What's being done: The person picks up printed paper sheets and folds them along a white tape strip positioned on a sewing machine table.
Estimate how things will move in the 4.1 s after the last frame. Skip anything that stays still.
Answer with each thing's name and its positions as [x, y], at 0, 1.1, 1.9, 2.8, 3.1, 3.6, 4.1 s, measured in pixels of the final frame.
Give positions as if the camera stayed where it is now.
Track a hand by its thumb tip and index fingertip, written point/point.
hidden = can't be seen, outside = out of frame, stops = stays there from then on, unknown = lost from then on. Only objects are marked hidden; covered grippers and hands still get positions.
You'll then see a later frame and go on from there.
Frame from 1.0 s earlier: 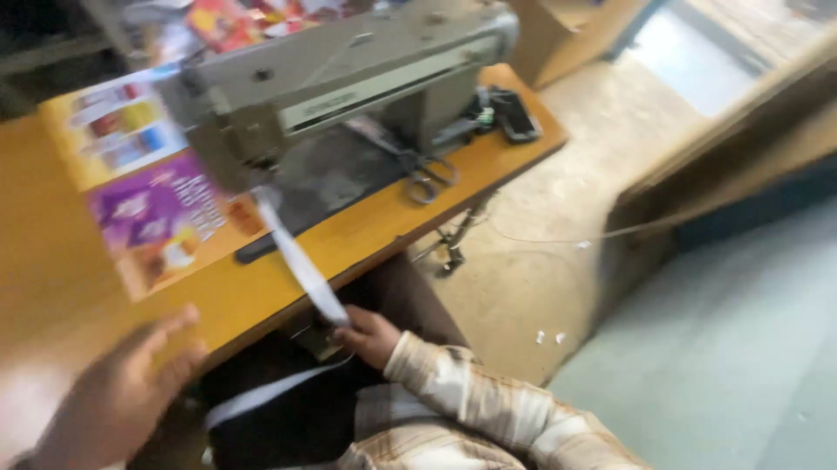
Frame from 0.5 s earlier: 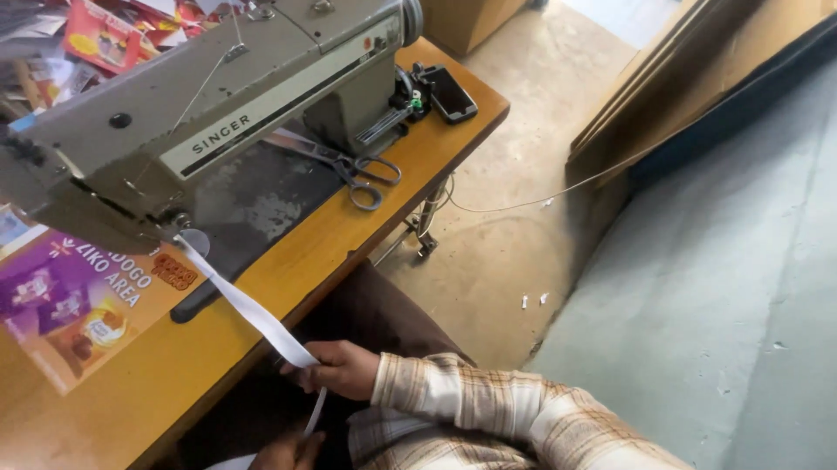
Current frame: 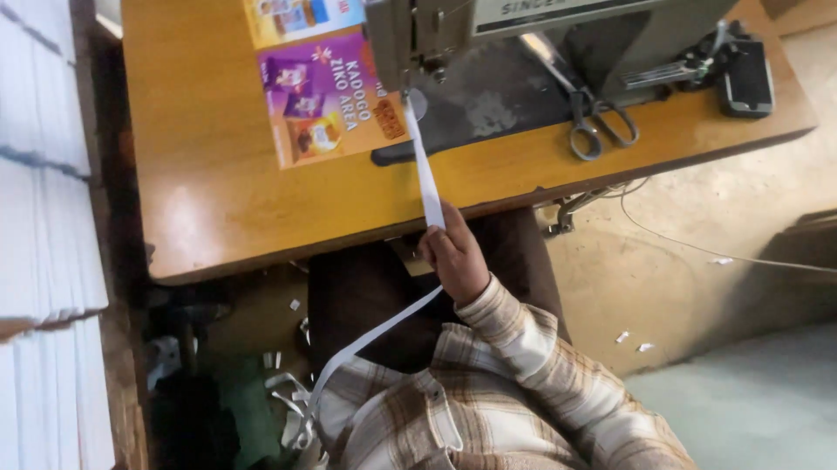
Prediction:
white tape strip: [433, 215] [430, 220] [426, 200] [423, 192] [423, 186] [436, 205] [438, 204]
left hand: [287, 455]/[286, 447] [381, 168]/[376, 146] [427, 185]/[411, 145] [422, 175]/[411, 148] [421, 168]/[412, 141] [433, 200]/[426, 169] [432, 214]/[436, 203]
right hand: [435, 228]/[430, 198] [440, 237]/[433, 205] [445, 244]/[432, 213] [444, 234]/[428, 203] [439, 225]/[428, 195] [454, 262]/[447, 220] [453, 263]/[448, 220]

